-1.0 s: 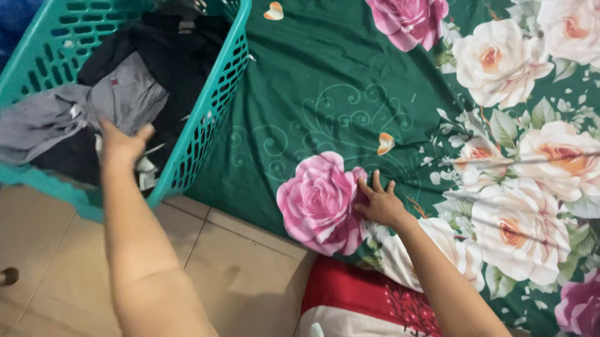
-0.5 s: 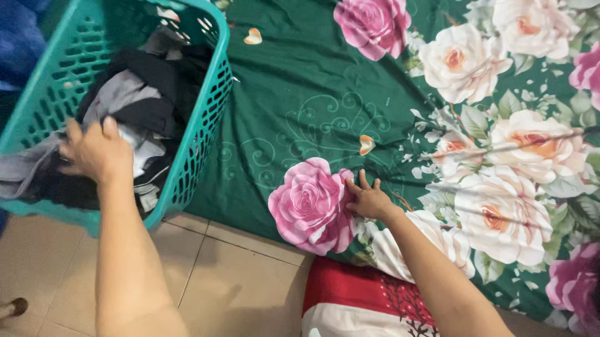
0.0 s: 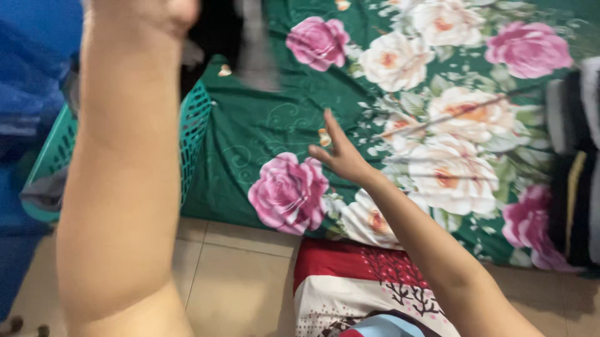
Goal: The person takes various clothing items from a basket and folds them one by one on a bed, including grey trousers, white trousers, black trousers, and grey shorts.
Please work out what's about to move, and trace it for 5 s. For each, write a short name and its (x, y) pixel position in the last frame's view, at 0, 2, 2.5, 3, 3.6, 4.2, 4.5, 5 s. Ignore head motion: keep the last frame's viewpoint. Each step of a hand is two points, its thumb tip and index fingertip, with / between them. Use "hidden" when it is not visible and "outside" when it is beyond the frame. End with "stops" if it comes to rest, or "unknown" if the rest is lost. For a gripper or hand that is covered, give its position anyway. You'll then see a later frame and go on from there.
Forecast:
black shorts: (223, 37) (322, 86) (368, 139) (370, 146) (366, 151) (363, 149) stops
left hand: outside (276, 161)/(267, 162) (362, 202)/(360, 188) (307, 200)/(300, 183) (310, 197)/(303, 180) (277, 200)/(285, 184) (319, 191)/(320, 182) (402, 198)/(398, 195)
right hand: (312, 152)/(329, 112) (459, 53)/(450, 56) (398, 174)/(393, 163) (391, 214)/(392, 206) (431, 206)/(433, 208) (364, 237)/(370, 222) (415, 180)/(416, 181) (423, 168)/(427, 171)

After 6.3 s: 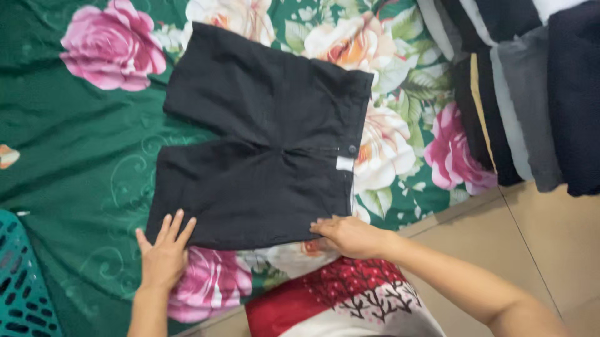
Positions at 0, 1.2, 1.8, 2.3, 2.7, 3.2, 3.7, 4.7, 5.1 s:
black shorts: (270, 148) (272, 37) (285, 209) (277, 198) (282, 194) (288, 192) (283, 182) (222, 210) (246, 202)
left hand: (182, 247)/(191, 218) (149, 50)/(154, 41) (154, 183)/(152, 174) (166, 183)/(161, 172) (249, 220)/(233, 198) (235, 262)/(239, 246) (271, 227)/(259, 210) (270, 208)/(273, 202) (270, 227)/(276, 219)
right hand: (320, 246)/(312, 228) (405, 53)/(405, 42) (379, 115)/(382, 108) (344, 126)/(349, 109) (332, 188)/(330, 158) (363, 215)/(351, 207) (347, 186)/(346, 184) (232, 171)/(220, 152) (273, 170)/(280, 152)

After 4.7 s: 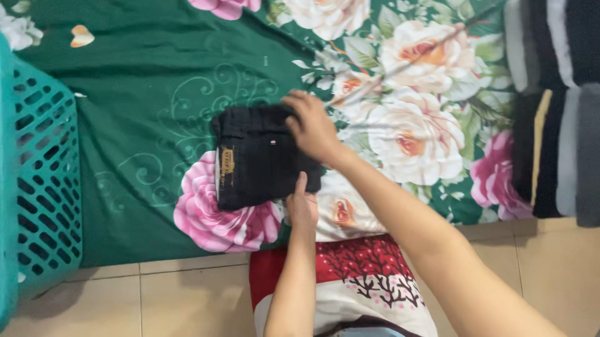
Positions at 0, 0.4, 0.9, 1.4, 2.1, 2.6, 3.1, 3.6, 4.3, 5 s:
black shorts: (265, 156) (292, 158) (310, 159) (352, 177) outside outside outside outside stops
left hand: (301, 174)/(302, 170) (302, 188)/(306, 184) (302, 187)/(281, 184) (374, 195)/(371, 173) (390, 147)/(391, 142) (483, 147)/(479, 126) (434, 179)/(448, 153) (429, 169)/(434, 141) (0, 224)/outside outside
right hand: (289, 120)/(285, 98) (316, 137)/(326, 123) (348, 159)/(353, 157) (450, 206)/(430, 183) outside outside outside (421, 111)/(424, 81) (365, 143)/(376, 114) (361, 142)/(364, 124)

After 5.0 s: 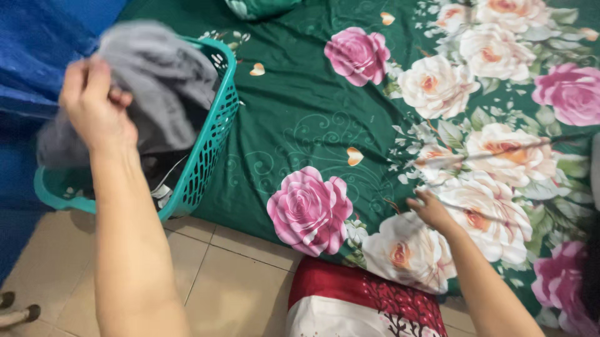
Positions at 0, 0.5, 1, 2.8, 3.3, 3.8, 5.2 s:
grey shorts: (145, 89) (493, 180) (447, 226) (528, 208) (422, 171) (388, 128) (389, 176)
left hand: (100, 63)/(101, 68) (390, 204)/(396, 197) (373, 221)/(356, 213) (370, 166)/(369, 151) (303, 97)/(302, 87) (361, 197)/(388, 187) (259, 198)/(247, 188)
right hand: (405, 198)/(412, 189) (545, 203)/(506, 174) (546, 262)/(522, 242) unknown

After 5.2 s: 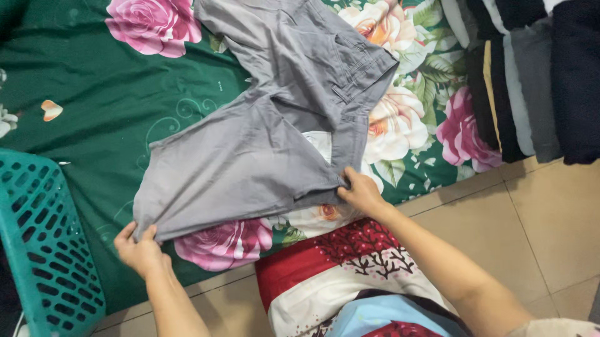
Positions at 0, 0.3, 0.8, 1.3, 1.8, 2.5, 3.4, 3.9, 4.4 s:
grey shorts: (272, 117) (266, 121) (265, 122) (265, 128) (270, 127) (264, 142) (285, 113) (252, 57) (266, 101)
left hand: (157, 226)/(135, 225) (163, 237)/(139, 241) (165, 239)/(141, 243) (165, 244)/(141, 248) (167, 243)/(142, 247) (77, 247)/(53, 238) (245, 33)/(247, 27) (110, 26)/(104, 16) (58, 96)/(59, 90)
right hand: (338, 190)/(346, 179) (329, 168)/(325, 175) (343, 148)/(347, 137) (348, 115)/(350, 117) (318, 151)/(315, 125) (315, 233)/(306, 225) (343, 134)/(350, 130) (368, 93)/(380, 84) (396, 43)/(421, 14)

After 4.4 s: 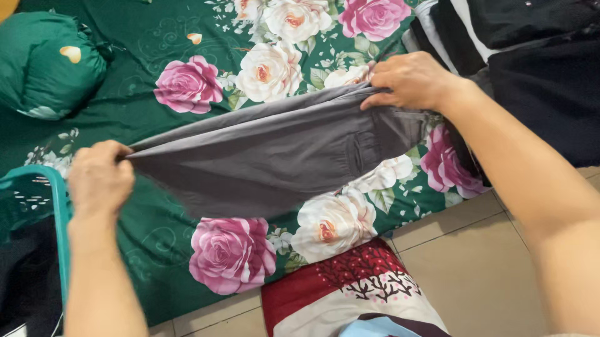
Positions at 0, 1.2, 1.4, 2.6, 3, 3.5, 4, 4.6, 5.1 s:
grey shorts: (272, 154) (281, 171) (276, 168) (281, 181) (282, 193) (277, 186) (241, 204) (254, 200) (250, 203)
left hand: (122, 161)/(124, 157) (222, 250)/(222, 243) (224, 230)/(216, 221) (234, 192)/(229, 184) (297, 180)/(279, 162) (287, 176)/(279, 162) (220, 232)/(204, 224) (199, 202)/(189, 210) (227, 213)/(202, 214)
right hand: (365, 107)/(380, 87) (377, 174)/(375, 172) (370, 165)/(368, 163) (308, 140)/(303, 139) (361, 158)/(373, 144) (309, 166)/(308, 148) (243, 167)/(239, 151) (287, 176)/(298, 178) (278, 178)/(279, 177)

